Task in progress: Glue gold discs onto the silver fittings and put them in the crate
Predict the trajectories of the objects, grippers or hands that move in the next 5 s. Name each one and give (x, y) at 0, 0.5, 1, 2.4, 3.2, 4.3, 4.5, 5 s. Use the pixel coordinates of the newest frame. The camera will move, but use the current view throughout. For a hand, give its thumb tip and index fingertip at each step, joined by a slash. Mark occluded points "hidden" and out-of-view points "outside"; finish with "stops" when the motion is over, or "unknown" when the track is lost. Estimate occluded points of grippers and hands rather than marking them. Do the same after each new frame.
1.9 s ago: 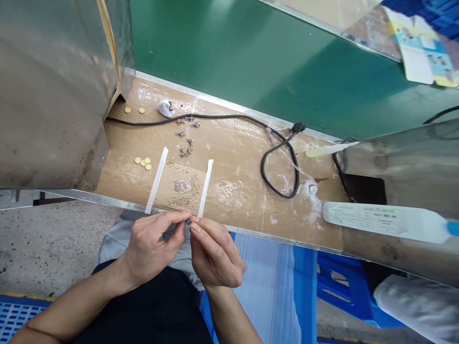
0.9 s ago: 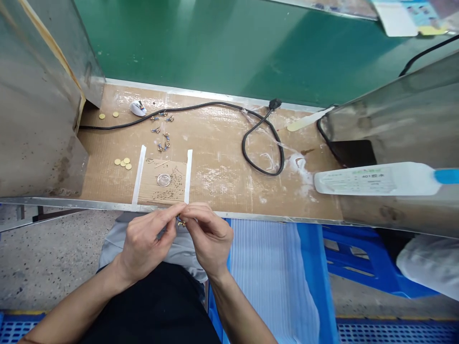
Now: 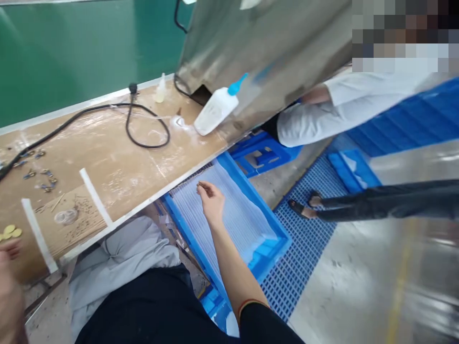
bunch of silver fittings: (37, 170) (37, 170) (37, 170) hidden (110, 176) (120, 180) stops
gold disc: (9, 229) (9, 229) (9, 229) (9, 229) (9, 229) (51, 257) (60, 253) (47, 249)
right hand: (198, 187)/(196, 184) (174, 188)/(176, 192) (174, 190)/(176, 195) (22, 205)/(21, 191) (96, 181)/(100, 182) (131, 179)/(126, 178) (125, 180)/(131, 183) (122, 188)/(126, 182)

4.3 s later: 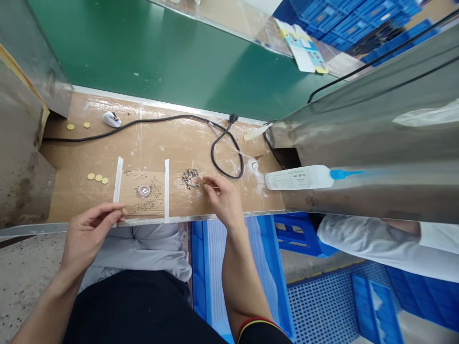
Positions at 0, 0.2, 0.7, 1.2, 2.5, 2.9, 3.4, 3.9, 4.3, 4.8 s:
gold disc: (124, 211) (130, 212) (126, 203) (130, 205) (130, 207) (130, 208) (130, 207) (135, 211) (136, 214) (137, 215)
silver fitting: hidden hidden (193, 190) (166, 197) (147, 195) (148, 196) (149, 193) (142, 209) (138, 214) (139, 215)
left hand: (121, 210)/(120, 203) (131, 214)/(131, 204) (127, 206)/(131, 197) (132, 207)/(135, 198) (132, 210)/(137, 200) (131, 210)/(137, 199) (132, 210)/(137, 200) (137, 214)/(141, 202) (137, 217)/(145, 203) (138, 218)/(146, 204)
right hand: (204, 185)/(198, 181) (197, 182)/(198, 187) (195, 189)/(196, 185) (171, 197)/(170, 195) (156, 196)/(146, 194) (155, 195)/(147, 193) (157, 194)/(148, 191) (151, 209)/(144, 206) (147, 213)/(138, 209) (149, 215)/(138, 212)

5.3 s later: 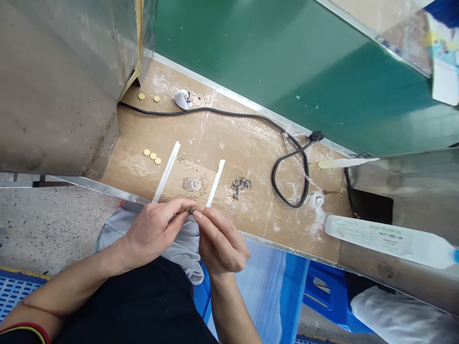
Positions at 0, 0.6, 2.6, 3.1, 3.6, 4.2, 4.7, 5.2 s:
gold disc: (158, 161) (158, 161) hidden hidden hidden (159, 171) (160, 174) (162, 175)
right hand: (199, 220)/(198, 216) (201, 216)/(201, 208) (243, 222)/(239, 227) (254, 234)/(248, 235) (319, 264)/(303, 258) (247, 188)/(240, 190) (245, 195)/(241, 197) (256, 200)/(243, 191)

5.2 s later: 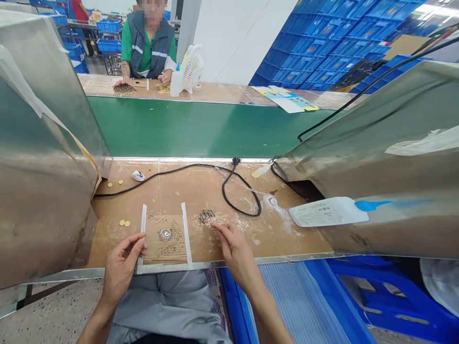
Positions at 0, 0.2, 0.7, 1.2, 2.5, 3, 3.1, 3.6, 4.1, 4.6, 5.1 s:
gold disc: (143, 239) (143, 240) (151, 244) (152, 243) (152, 246) (152, 246) (152, 246) (153, 246) (155, 247) (161, 251) (161, 253)
silver fitting: hidden hidden (205, 229) (178, 239) (169, 237) (170, 236) (171, 236) (170, 234) (174, 240) (163, 251) (164, 252)
left hand: (143, 240)/(144, 235) (143, 240)/(145, 235) (151, 242)/(151, 236) (154, 247)/(155, 238) (154, 248)/(158, 240) (154, 248)/(157, 240) (154, 248)/(157, 241) (154, 249)/(157, 240) (157, 250)/(160, 240) (162, 255)/(166, 242) (163, 256)/(167, 244)
right hand: (218, 231)/(209, 227) (212, 232)/(208, 231) (212, 236)/(205, 230) (183, 239)/(180, 237) (176, 239)/(168, 237) (177, 238)/(170, 236) (178, 237)/(171, 234) (179, 238)/(169, 233) (180, 242)/(173, 238) (171, 253)/(164, 248) (171, 254)/(164, 249)

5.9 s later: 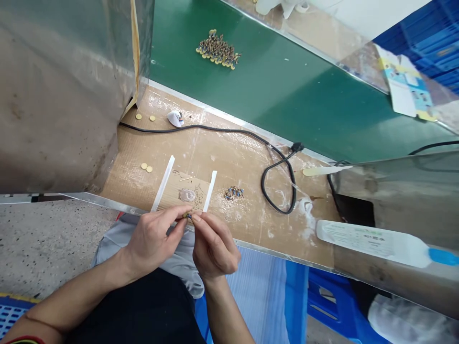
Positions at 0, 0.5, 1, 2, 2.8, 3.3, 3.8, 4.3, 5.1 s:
gold disc: (186, 215) (188, 218) (189, 217) (208, 231) hidden hidden hidden hidden hidden
gold disc: (149, 169) (149, 169) (149, 169) (149, 169) (149, 169) (149, 169) (149, 169) (153, 179) (160, 199)
silver fitting: (189, 217) (190, 221) (191, 224) (210, 238) (278, 262) hidden hidden hidden hidden
left hand: (183, 217)/(196, 209) (183, 218)/(195, 215) (182, 218)/(196, 209) (200, 230)/(213, 218) (224, 246)/(215, 218) (218, 245)/(210, 219) (181, 203)/(179, 196) (153, 169)/(151, 165) (162, 193)/(159, 194)
right hand: (195, 222)/(195, 218) (194, 228)/(194, 227) (198, 222)/(197, 216) (213, 231)/(214, 232) (276, 260)/(268, 254) (241, 231)/(238, 235) (254, 241)/(247, 246) (270, 224)/(261, 220) (238, 201)/(233, 198)

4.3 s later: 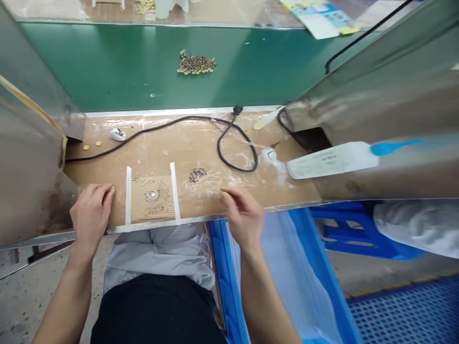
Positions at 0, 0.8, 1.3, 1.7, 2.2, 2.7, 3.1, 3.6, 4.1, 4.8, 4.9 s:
gold disc: (116, 196) (125, 214) (143, 209) (145, 210) (144, 213) (144, 211) (142, 209) (142, 209) (142, 209) (146, 213) (146, 214)
silver fitting: hidden (197, 183) (196, 193) (185, 193) (158, 198) (157, 199) (155, 200) (156, 198) (155, 197) (148, 213) (147, 214)
left hand: (113, 190)/(113, 187) (124, 208)/(125, 209) (145, 211)/(147, 202) (146, 213)/(149, 204) (144, 217)/(148, 210) (146, 213)/(149, 205) (143, 212)/(147, 202) (143, 212)/(147, 201) (142, 212)/(147, 201) (147, 216)/(152, 204) (147, 217)/(154, 204)
right hand: (226, 193)/(222, 193) (199, 185)/(197, 183) (197, 195)/(195, 194) (187, 196)/(185, 193) (165, 198)/(160, 196) (164, 199)/(156, 198) (162, 200)/(155, 199) (163, 199)/(156, 197) (163, 198)/(155, 196) (155, 214)/(148, 211) (154, 214)/(146, 212)

